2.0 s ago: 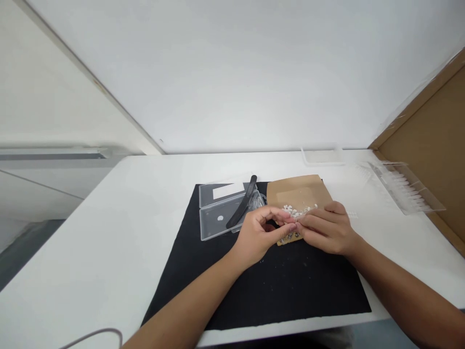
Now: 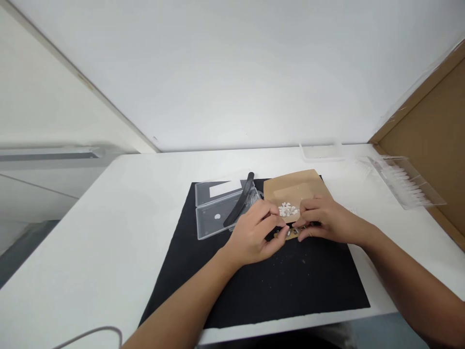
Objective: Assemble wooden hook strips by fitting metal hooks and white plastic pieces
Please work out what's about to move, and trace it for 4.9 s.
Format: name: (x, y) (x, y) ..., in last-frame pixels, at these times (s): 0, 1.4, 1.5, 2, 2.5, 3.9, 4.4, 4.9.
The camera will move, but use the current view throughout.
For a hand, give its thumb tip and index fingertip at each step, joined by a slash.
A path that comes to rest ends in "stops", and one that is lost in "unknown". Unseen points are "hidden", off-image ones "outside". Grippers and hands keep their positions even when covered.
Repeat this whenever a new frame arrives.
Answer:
black curved nail file: (241, 201) (241, 201) (241, 201) (242, 196) (247, 192) (250, 195) (237, 203) (237, 203)
left hand: (284, 227)/(285, 229) (284, 225)/(284, 227) (283, 223)/(283, 226) (241, 190)/(241, 193) (250, 204)/(247, 205) (248, 204)/(252, 206) (255, 206)/(252, 206) (248, 203)/(249, 209)

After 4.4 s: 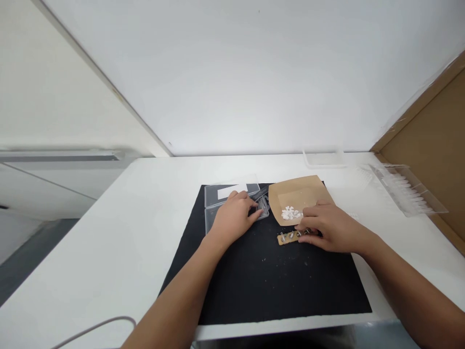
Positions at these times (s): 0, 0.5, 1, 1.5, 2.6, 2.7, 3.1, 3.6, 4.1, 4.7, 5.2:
small clear plastic nail tip: hidden hidden hidden hidden (288, 217) (292, 218) (293, 217) (295, 218) (295, 215) (306, 202) (307, 200)
left hand: (259, 209)/(257, 209) (253, 206)/(254, 211) (254, 206)/(252, 210) (258, 199)/(258, 201) (288, 217)/(289, 222) (292, 221)/(293, 224) (295, 219)/(294, 223) (296, 219)/(296, 224) (297, 219)/(298, 226) (266, 204)/(269, 197) (253, 203)/(245, 202)
right hand: (301, 239)/(303, 235) (301, 239)/(303, 235) (300, 239)/(304, 235) (299, 241)/(303, 234) (295, 222)/(294, 213) (295, 222)/(294, 216) (297, 220)/(292, 215) (299, 221)/(296, 219) (297, 220)/(295, 215) (311, 205)/(305, 203) (312, 203)/(307, 203)

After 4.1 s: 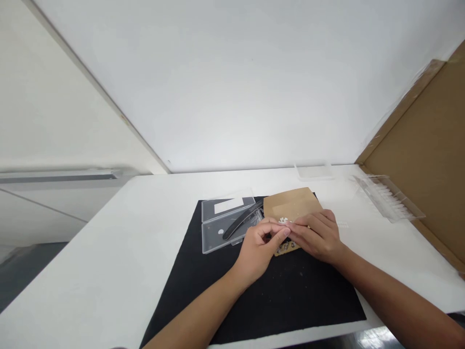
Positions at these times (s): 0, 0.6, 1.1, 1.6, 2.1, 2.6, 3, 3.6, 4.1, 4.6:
black curved nail file: (241, 218) (246, 213) (249, 209) (248, 207) (270, 207) (287, 221) (280, 212) (283, 218) stops
small clear plastic nail tip: (288, 226) (298, 213) (298, 211) (302, 211) (300, 214) (303, 215) (306, 209) (298, 210) (295, 209) (290, 215)
left hand: (290, 229)/(291, 236) (261, 216)/(263, 209) (249, 216)/(241, 216) (244, 212)/(241, 214) (266, 217)/(265, 212) (281, 230)/(275, 230) (273, 223)/(273, 212) (279, 225)/(285, 219) (279, 226)/(282, 220) (280, 225)/(281, 219)
right hand: (291, 230)/(288, 226) (302, 216)/(297, 213) (304, 213)/(299, 213) (305, 215)/(306, 216) (302, 216)/(303, 217) (301, 217)/(300, 217) (307, 214)/(307, 213) (300, 211)/(300, 212) (297, 209)/(298, 213) (292, 214)/(295, 219)

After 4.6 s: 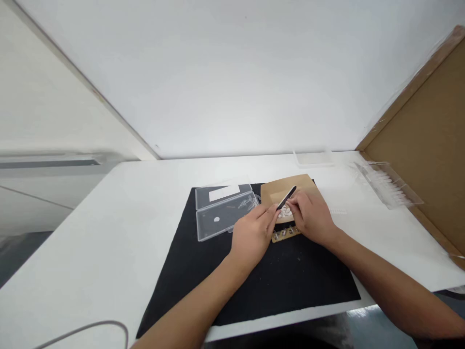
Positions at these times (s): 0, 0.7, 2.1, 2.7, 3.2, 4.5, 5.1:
black curved nail file: (281, 205) (279, 204) (283, 201) (281, 200) (282, 200) (279, 201) (262, 191)
small clear plastic nail tip: (288, 202) (282, 204) (291, 192) (287, 193) (288, 192) (282, 200) (291, 201)
left hand: (278, 212)/(279, 206) (278, 212)/(280, 208) (280, 211)/(282, 208) (277, 210)/(279, 205) (277, 210)/(279, 206) (276, 210)/(278, 209) (259, 199)/(257, 189)

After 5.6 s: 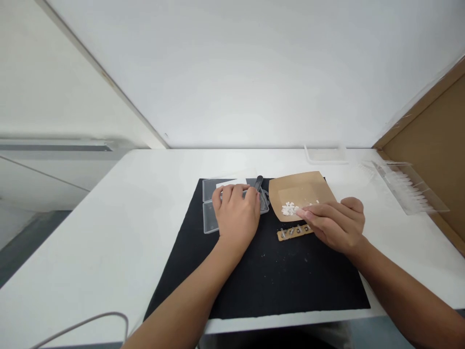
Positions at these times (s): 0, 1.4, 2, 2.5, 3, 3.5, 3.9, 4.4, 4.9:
black curved nail file: (256, 186) (251, 201) (251, 201) (251, 201) (251, 201) (251, 201) (251, 194) (256, 194) (253, 189)
small clear plastic nail tip: (298, 212) (301, 220) (298, 226) (299, 228) (299, 228) hidden hidden hidden hidden
left hand: (258, 192)/(256, 196) (304, 225)/(301, 229) (295, 228)/(292, 224) (297, 231)/(292, 228) (298, 231)/(293, 229) (270, 197)/(264, 202) (254, 193)/(246, 197) (258, 203)/(257, 201) (256, 204)/(255, 202)
right hand: (304, 211)/(308, 219) (298, 228)/(306, 222) (310, 241)/(313, 226) (308, 242)/(309, 225) (307, 240)/(306, 224) (308, 231)/(310, 229) (307, 229)/(322, 230) stops

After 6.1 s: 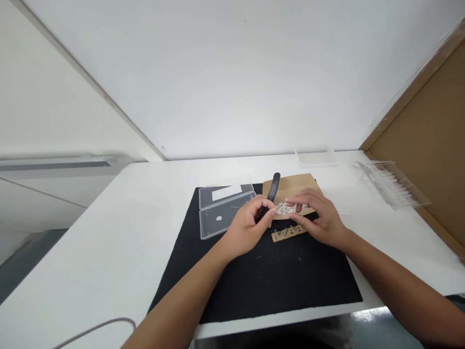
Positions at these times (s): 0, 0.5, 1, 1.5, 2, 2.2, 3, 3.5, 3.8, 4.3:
black curved nail file: (270, 196) (279, 200) (277, 198) (278, 199) (286, 206) (280, 203) (283, 205) (282, 202) (281, 202) (278, 202)
small clear plastic nail tip: (276, 208) (284, 215) (287, 214) (285, 214) (295, 203) (295, 201) (286, 205) (286, 200) (282, 206) (279, 206)
left hand: (275, 209)/(274, 215) (284, 216)/(281, 221) (284, 218)/(284, 218) (281, 216)/(288, 214) (286, 221)/(287, 200) (280, 214)/(280, 197) (280, 214)/(282, 205) (279, 212)/(282, 204) stops
right hand: (290, 216)/(286, 203) (288, 219)/(287, 217) (290, 215)/(288, 211) (291, 213)/(291, 214) (295, 203)/(297, 208) (295, 201)/(296, 204) (290, 204)/(296, 212) (289, 201)/(295, 210) (285, 202)/(293, 210) (285, 201)/(291, 209)

